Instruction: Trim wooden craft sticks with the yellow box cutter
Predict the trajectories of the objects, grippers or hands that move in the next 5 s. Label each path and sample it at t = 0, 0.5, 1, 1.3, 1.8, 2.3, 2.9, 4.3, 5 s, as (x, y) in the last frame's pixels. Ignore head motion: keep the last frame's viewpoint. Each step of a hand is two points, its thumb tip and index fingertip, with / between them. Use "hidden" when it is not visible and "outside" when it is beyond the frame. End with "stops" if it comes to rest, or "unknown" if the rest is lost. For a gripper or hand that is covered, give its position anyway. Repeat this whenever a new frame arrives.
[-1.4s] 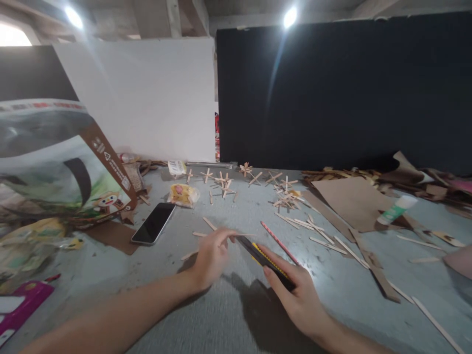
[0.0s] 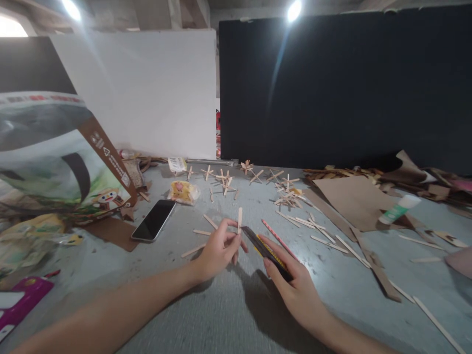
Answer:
left hand: (247, 233)/(239, 231) (244, 236)/(242, 235) (242, 226)/(241, 238) (241, 224)/(240, 242) (240, 227)/(236, 246) (240, 227)/(237, 245) (239, 226)/(237, 243) (243, 228)/(240, 244) (245, 230)/(241, 248)
right hand: (265, 258)/(254, 237) (264, 260)/(253, 238) (264, 256)/(253, 237) (263, 257)/(253, 238) (260, 261)/(249, 242) (260, 259)/(250, 243) (262, 249)/(249, 242) (262, 251)/(252, 240) (263, 254)/(254, 239)

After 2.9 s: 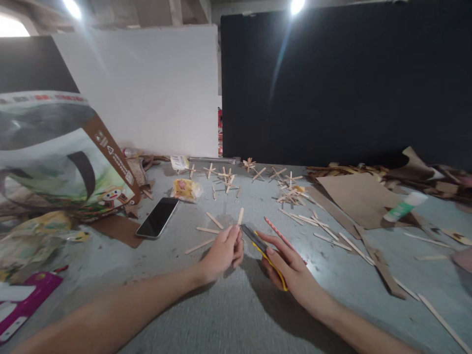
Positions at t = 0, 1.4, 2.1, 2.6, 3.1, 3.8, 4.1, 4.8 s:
right hand: (265, 245)/(252, 239) (265, 248)/(254, 237) (265, 251)/(256, 236) (267, 247)/(256, 236) (268, 243)/(256, 233) (267, 242)/(254, 235) (261, 256)/(253, 233) (265, 250)/(254, 233)

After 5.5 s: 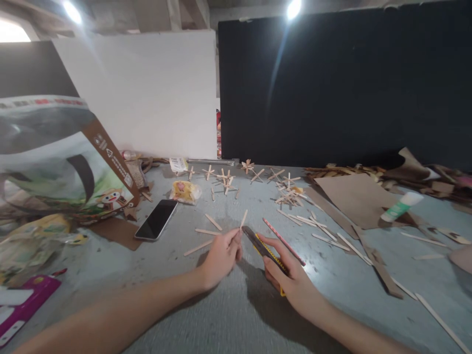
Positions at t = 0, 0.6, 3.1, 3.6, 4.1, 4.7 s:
left hand: (246, 229)/(241, 251) (243, 236)/(243, 253) (246, 256)/(246, 220) (247, 255)/(248, 219) (250, 245)/(247, 217) (248, 234)/(245, 218)

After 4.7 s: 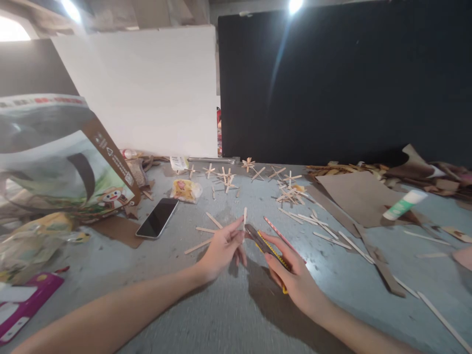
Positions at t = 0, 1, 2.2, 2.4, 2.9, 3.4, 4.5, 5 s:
yellow and black box cutter: (268, 254) (268, 253) (268, 254) (268, 254) (270, 255) hidden (268, 265) (267, 262)
left hand: (249, 232)/(246, 216) (251, 232)/(240, 212) (251, 232)/(238, 210) (251, 232)/(238, 211) (251, 233)/(242, 212) (252, 235)/(237, 212) (251, 235)/(233, 209) (250, 233)/(233, 209)

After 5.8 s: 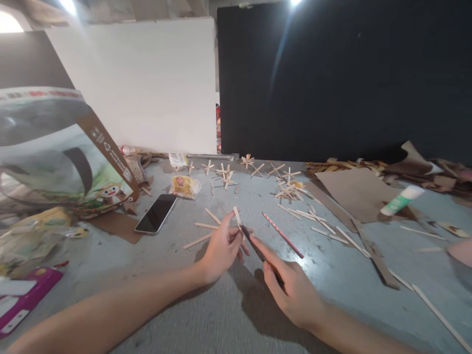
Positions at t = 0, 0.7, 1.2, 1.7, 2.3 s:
wooden craft stick: (238, 219) (241, 223) (243, 224) (243, 223) (244, 227)
left hand: (249, 231)/(241, 211) (248, 236)/(249, 219) (245, 241)/(251, 219) (245, 242)/(250, 219) (243, 242)/(251, 224)

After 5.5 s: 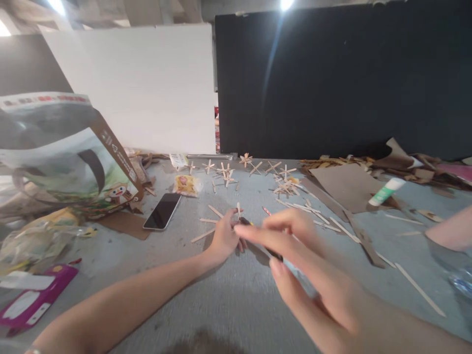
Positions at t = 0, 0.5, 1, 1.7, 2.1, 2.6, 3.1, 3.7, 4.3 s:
yellow and black box cutter: (276, 254) (258, 236) (262, 238) (265, 240) (265, 241) (265, 241) (263, 239) stops
left hand: (246, 220)/(245, 213) (246, 217)/(236, 207) (248, 222)/(245, 212) (249, 228)/(248, 214) (248, 228)/(248, 212) (248, 229)/(249, 213) (243, 227)/(243, 206) (239, 225)/(248, 209) (234, 225)/(246, 210)
right hand: (273, 247)/(240, 226) (261, 243)/(250, 226) (265, 244)/(251, 223) (267, 246)/(252, 225) (268, 247)/(254, 223) (268, 248)/(256, 223) (267, 245)/(254, 221) stops

